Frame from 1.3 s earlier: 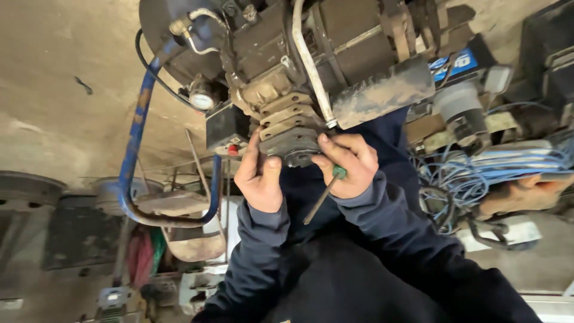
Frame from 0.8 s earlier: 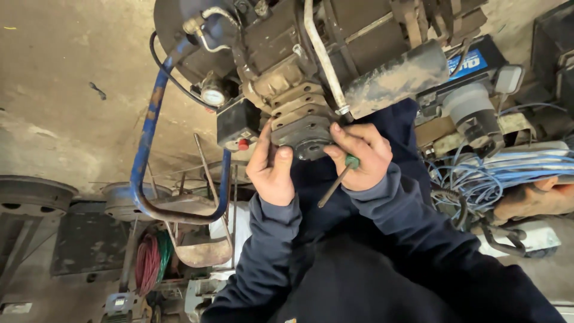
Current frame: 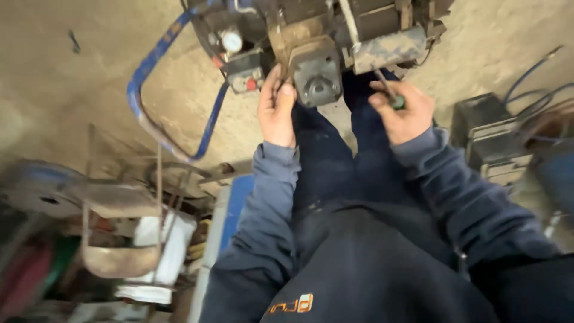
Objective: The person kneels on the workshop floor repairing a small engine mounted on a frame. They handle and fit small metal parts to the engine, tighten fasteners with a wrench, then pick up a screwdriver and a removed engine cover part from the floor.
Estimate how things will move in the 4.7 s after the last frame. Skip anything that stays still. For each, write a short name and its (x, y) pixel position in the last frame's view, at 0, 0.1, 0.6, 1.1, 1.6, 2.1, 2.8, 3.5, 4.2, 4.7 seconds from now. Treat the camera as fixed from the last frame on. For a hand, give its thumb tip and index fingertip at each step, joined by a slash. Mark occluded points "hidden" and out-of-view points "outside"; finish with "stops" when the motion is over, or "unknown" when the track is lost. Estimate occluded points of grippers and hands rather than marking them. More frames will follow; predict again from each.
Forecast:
green-handled screwdriver: (390, 92) (391, 99) (358, 138) (394, 128) (353, 105) (220, 119) (188, 42) outside outside outside
left hand: (292, 87)/(283, 67) (288, 93)/(279, 74) (277, 99)/(296, 107) (276, 139)/(277, 129) (264, 127)/(275, 120) (188, 135)/(189, 130) (190, 86)/(187, 83) outside outside outside
right hand: (374, 97)/(379, 84) (377, 104)/(380, 94) (351, 139)/(353, 133) (368, 132)/(375, 127) (363, 109)/(365, 94) (235, 128)/(250, 111) (202, 56)/(221, 36) outside outside outside

